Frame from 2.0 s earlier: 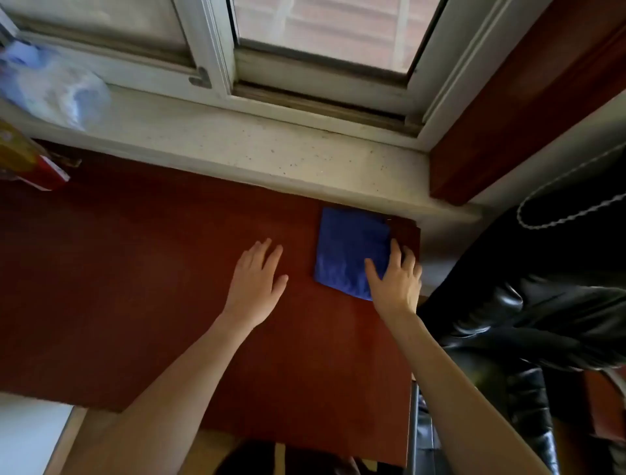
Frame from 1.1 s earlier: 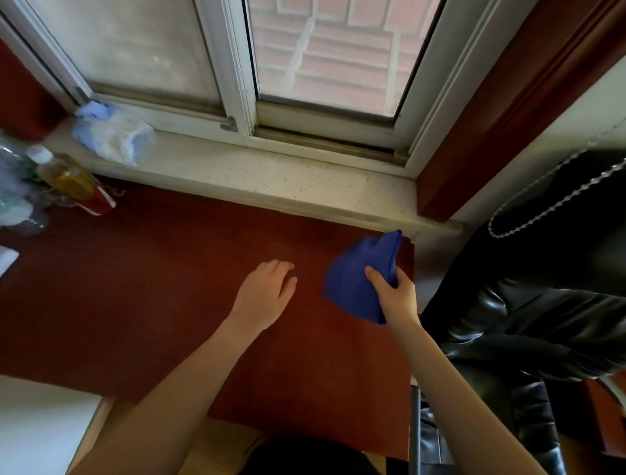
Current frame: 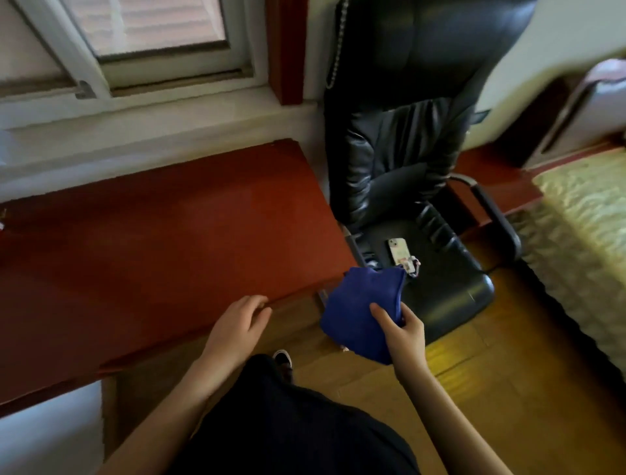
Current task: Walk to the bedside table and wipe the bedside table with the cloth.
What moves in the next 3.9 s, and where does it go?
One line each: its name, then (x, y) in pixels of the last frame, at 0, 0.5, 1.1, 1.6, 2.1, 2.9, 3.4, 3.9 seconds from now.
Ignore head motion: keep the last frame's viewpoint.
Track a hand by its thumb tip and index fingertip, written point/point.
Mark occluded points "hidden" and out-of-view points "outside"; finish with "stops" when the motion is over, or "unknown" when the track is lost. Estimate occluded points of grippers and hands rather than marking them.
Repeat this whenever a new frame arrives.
blue cloth: (362, 313) outside outside outside outside outside (549, 165) (511, 178)
left hand: (271, 307)/(269, 295) (439, 466)/(435, 452) (568, 446)/(559, 440) outside outside (623, 182)/(610, 185) (526, 169)/(513, 167) (485, 192)/(473, 184)
right hand: (372, 304)/(377, 298) outside outside outside outside outside (549, 159)/(548, 157) (517, 177)/(515, 165)

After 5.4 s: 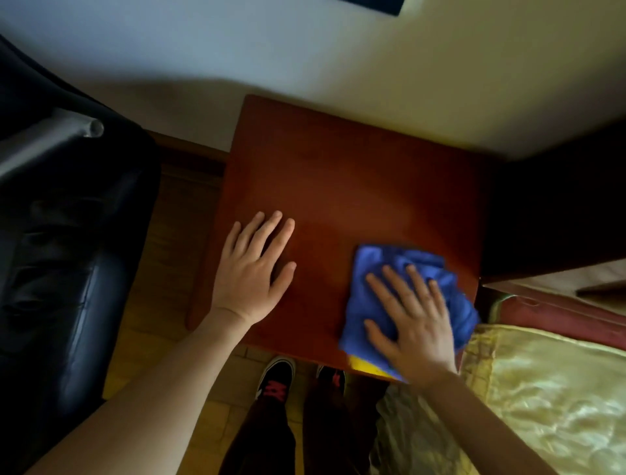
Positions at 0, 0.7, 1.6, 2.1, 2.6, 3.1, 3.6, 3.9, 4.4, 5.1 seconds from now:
blue cloth: (403, 306) (346, 159) (337, 158) (350, 301) (300, 234) (268, 309) (254, 257) (256, 251) (268, 276) (256, 298)
left hand: (291, 260)/(288, 220) (290, 261)/(287, 222) (290, 261)/(287, 222) (284, 257)/(286, 219) (206, 259)/(215, 251) (203, 260)/(212, 251) (201, 263)/(209, 254) (201, 263)/(212, 254) (199, 261)/(208, 253) (194, 271)/(203, 257)
right hand: (368, 318)/(373, 277) (316, 161)/(324, 127) (304, 162)/(310, 129) (315, 312)/(325, 273) (261, 244)/(267, 206) (231, 334)/(233, 290) (219, 269)/(230, 230) (217, 254)/(231, 217) (232, 281)/(250, 243) (269, 288)/(285, 297)

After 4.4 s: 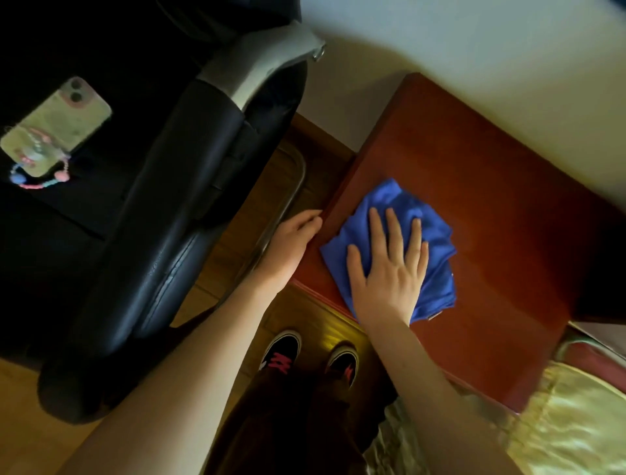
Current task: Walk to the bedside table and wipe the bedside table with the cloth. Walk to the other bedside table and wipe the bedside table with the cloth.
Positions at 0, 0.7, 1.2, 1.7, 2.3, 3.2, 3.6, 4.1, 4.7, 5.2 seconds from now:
blue cloth: (389, 251) (376, 268) hidden hidden hidden hidden hidden hidden hidden hidden
right hand: (353, 245)/(377, 214) (396, 263)/(405, 276) unknown

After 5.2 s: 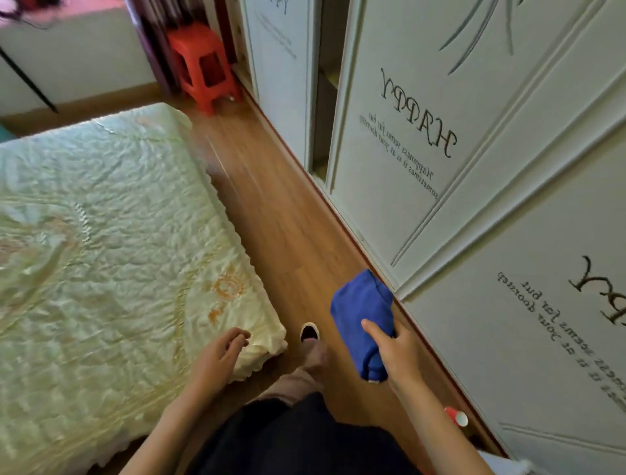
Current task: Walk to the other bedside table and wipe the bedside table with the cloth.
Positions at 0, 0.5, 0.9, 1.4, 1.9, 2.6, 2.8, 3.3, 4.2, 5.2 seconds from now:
blue cloth: (362, 320) (371, 183) (339, 121) (282, 66) (252, 17) outside outside outside outside outside
left hand: (241, 336)/(253, 338) (268, 191)/(276, 192) (264, 141)/(271, 144) (226, 99)/(233, 95) (193, 29)/(199, 33) (137, 6)/(143, 7) (117, 7)/(123, 8) outside outside outside
right hand: (362, 321)/(367, 325) (370, 184)/(375, 187) (339, 122)/(342, 121) (282, 64)/(285, 68) (253, 17)/(255, 18) outside outside outside outside outside

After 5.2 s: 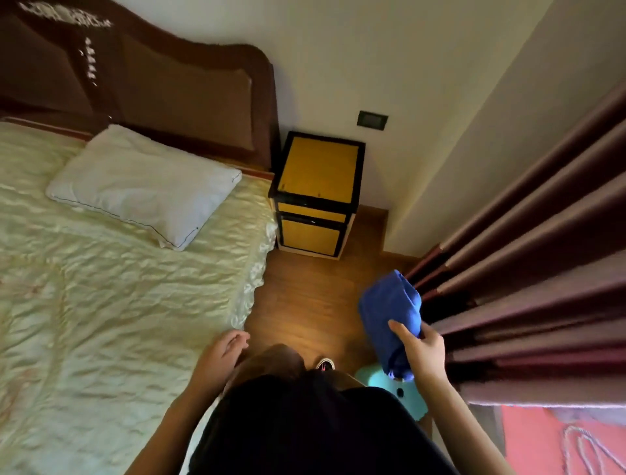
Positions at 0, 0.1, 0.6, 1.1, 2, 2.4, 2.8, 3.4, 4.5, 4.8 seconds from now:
blue cloth: (390, 319) (378, 282) (354, 197) (333, 153) (325, 174) (325, 168) (339, 153) (316, 149) (300, 154) (302, 144)
left hand: (242, 342)/(254, 343) (241, 313)/(252, 314) (256, 192)/(260, 198) (271, 147)/(268, 148) (276, 173)/(280, 181) stops
right hand: (391, 324)/(400, 339) (380, 286)/(390, 299) (353, 200)/(357, 203) (331, 153)/(334, 156) (309, 177)/(314, 167) (310, 171)/(316, 161) (324, 149)/(334, 141) (300, 146)/(306, 138) (287, 159)/(285, 150) (289, 146)/(287, 137)

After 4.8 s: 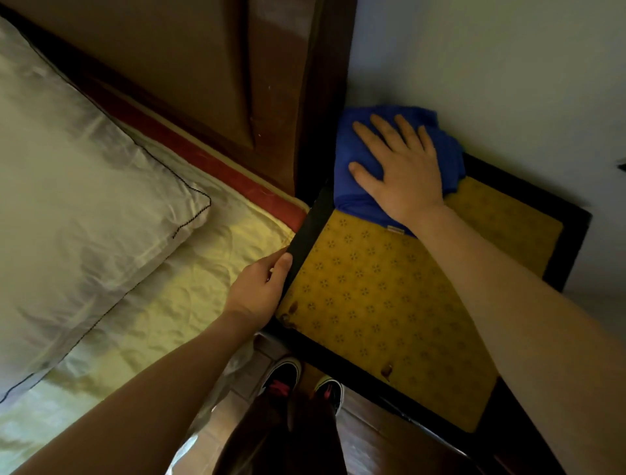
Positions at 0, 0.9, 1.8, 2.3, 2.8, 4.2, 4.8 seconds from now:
blue cloth: (394, 166) (359, 235) (468, 394) (451, 369) (506, 225) (420, 285) (393, 337)
right hand: (354, 165)/(361, 129) (309, 243)/(326, 203) (421, 373)/(459, 344) (404, 356)/(433, 322) (460, 203)/(493, 175) (377, 275)/(403, 242) (412, 321)/(440, 290)

